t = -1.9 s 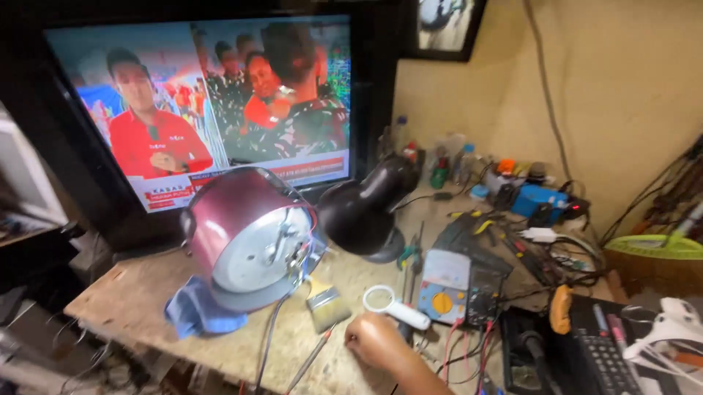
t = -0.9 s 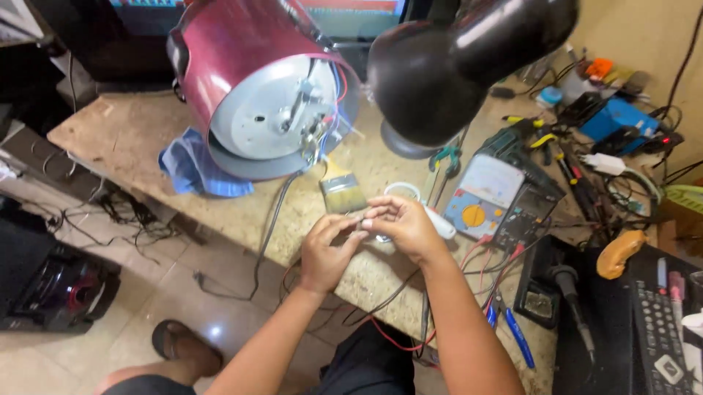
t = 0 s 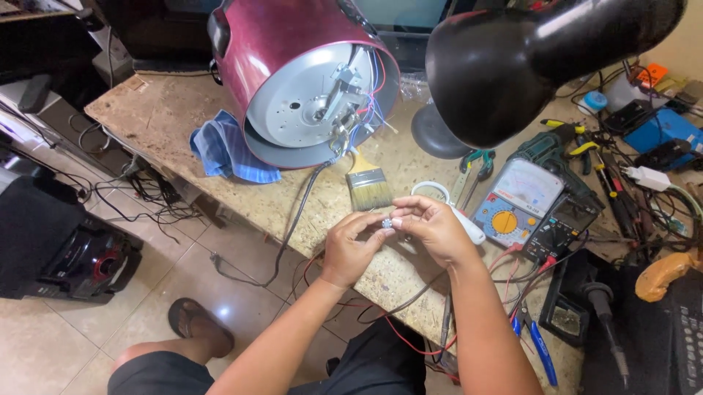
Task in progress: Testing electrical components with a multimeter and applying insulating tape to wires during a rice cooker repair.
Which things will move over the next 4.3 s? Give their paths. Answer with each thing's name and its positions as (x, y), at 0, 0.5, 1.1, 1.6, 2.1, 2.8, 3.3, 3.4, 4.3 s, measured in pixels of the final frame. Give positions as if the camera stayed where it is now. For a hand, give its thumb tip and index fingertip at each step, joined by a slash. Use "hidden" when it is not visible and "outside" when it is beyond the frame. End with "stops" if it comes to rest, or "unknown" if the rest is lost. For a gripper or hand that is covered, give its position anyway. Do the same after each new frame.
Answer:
left hand: (391, 229)/(388, 215) (392, 232)/(389, 221) (379, 223)/(382, 207) (381, 231)/(380, 208) (376, 224)/(374, 203) (393, 233)/(392, 218) (388, 224)/(386, 220) (388, 223)/(386, 218) (387, 234)/(388, 223)
right hand: (392, 225)/(395, 201) (392, 226)/(390, 205) (392, 226)/(388, 204) (397, 223)/(387, 213) (392, 225)/(386, 210) (397, 219)/(388, 209) (390, 224)/(385, 211) (391, 226)/(384, 212) (386, 228)/(382, 224)

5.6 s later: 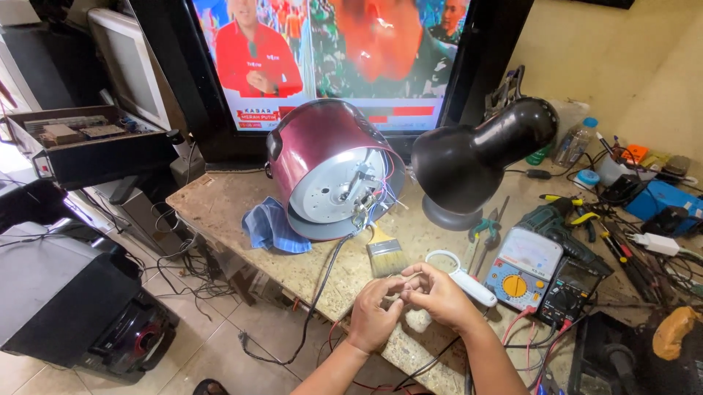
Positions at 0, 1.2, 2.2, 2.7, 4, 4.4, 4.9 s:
small white and metal cylindrical thermostat: (406, 287) (400, 287) (403, 299) (404, 299) (405, 303) stops
grey multimeter probe with black lead: (466, 377) (466, 377) (466, 377) (466, 377) (469, 360) outside (514, 377)
left hand: (402, 299)/(405, 284) (403, 294)/(400, 282) (402, 303)/(409, 287) (400, 305)/(406, 294) (405, 310)/(408, 299) (413, 313)/(411, 304) (471, 310)/(487, 295)
right hand: (404, 294)/(401, 277) (435, 266)/(436, 259) outside outside (466, 364)/(475, 367) (481, 384)/(494, 393) (511, 389)/(516, 383)

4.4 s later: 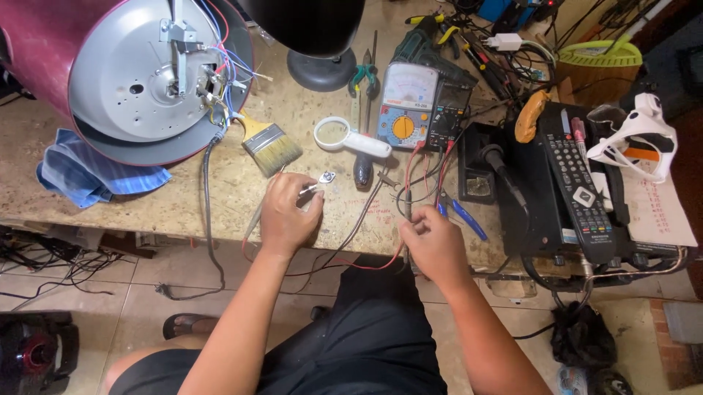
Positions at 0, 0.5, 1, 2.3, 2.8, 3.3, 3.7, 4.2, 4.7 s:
grey multimeter probe with red lead: (254, 221) (254, 221) (254, 221) (254, 221) (254, 221) (254, 221) (241, 218) (264, 276) (305, 327)
grey multimeter probe with black lead: (406, 239) (421, 205) (418, 210) (410, 176) (372, 184) (377, 215) (382, 245) (391, 293) (348, 306)
white magnifying glass: (350, 138) (350, 138) (339, 134) (318, 119) stops
left hand: (320, 192)/(315, 185) (372, 165)/(383, 144) (367, 156)/(374, 138) (362, 230)/(356, 222) (359, 239)/(354, 228) (285, 290)/(269, 278) (255, 259)/(258, 262) (285, 298)/(296, 290) (328, 301)/(322, 264)
right hand: (398, 225)/(409, 227) (422, 218)/(424, 210) (418, 227)/(426, 217) (396, 190)/(403, 178) (361, 181)/(363, 178) (390, 214)/(388, 208) (581, 319)/(582, 293) (348, 300)/(350, 278) (316, 320)/(313, 314)

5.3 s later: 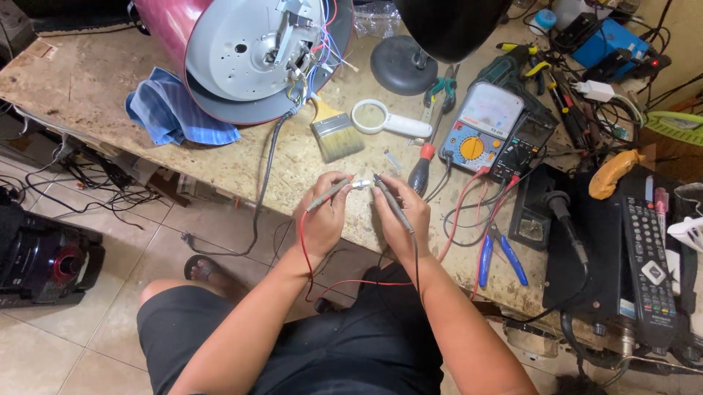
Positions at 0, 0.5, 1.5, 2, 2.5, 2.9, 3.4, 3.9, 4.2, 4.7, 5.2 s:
small thermostat with flat metal flange: (381, 178) (381, 178) (381, 178) (381, 178) (375, 183) (369, 190) stops
grey multimeter probe with red lead: (328, 194) (331, 199) (336, 200) (336, 200) (332, 199) (330, 199) (336, 199) (337, 202) stops
grey multimeter probe with black lead: (393, 203) (398, 207) (396, 207) (399, 207) (400, 204) (415, 212) (412, 209) (413, 209) (411, 210) stops
left hand: (348, 183)/(344, 178) (354, 193)/(345, 188) (359, 193)/(350, 186) (358, 194)/(348, 187) (353, 192)/(343, 185) (357, 192)/(348, 187) (364, 194)/(356, 192) stops
right hand: (377, 189)/(381, 175) (377, 194)/(378, 187) (377, 194)/(377, 187) (378, 192)/(380, 186) (386, 184)/(384, 174) (396, 189)/(392, 174) (387, 187)/(387, 186) (385, 189)/(386, 187) (383, 193)/(383, 191) stops

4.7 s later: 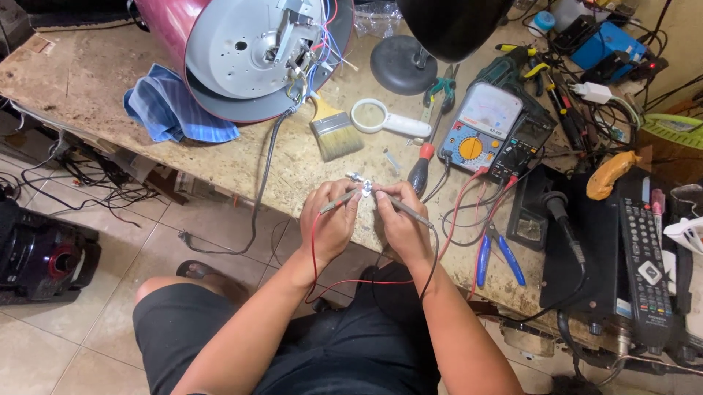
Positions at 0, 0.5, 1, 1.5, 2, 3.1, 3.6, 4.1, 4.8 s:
small thermostat with flat metal flange: (367, 188) (367, 187) (367, 187) (366, 187) (366, 188) (369, 171) stops
grey multimeter probe with red lead: (339, 201) (339, 202) (341, 205) (341, 205) (341, 205) (315, 180) (319, 182) stops
grey multimeter probe with black lead: (405, 208) (405, 210) (402, 216) (401, 214) (401, 213) (393, 204) stops
left hand: (363, 196)/(354, 189) (362, 197)/(353, 191) (364, 197)/(355, 192) (364, 198)/(355, 191) (363, 197)/(356, 190) (339, 176)/(334, 175) stops
right hand: (381, 194)/(382, 191) (381, 194)/(379, 191) (376, 195)/(377, 191) (377, 194)/(378, 190) (378, 194)/(378, 189) (371, 184)/(373, 179) (368, 185)/(370, 180) stops

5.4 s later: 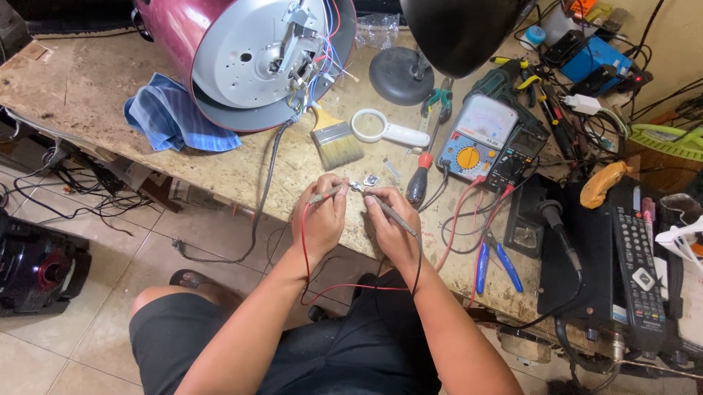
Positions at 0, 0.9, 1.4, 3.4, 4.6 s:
right hand: (367, 196)/(369, 192) (374, 202)/(374, 196) (377, 203)/(376, 198) (395, 216)/(376, 200) (384, 215)/(380, 201)

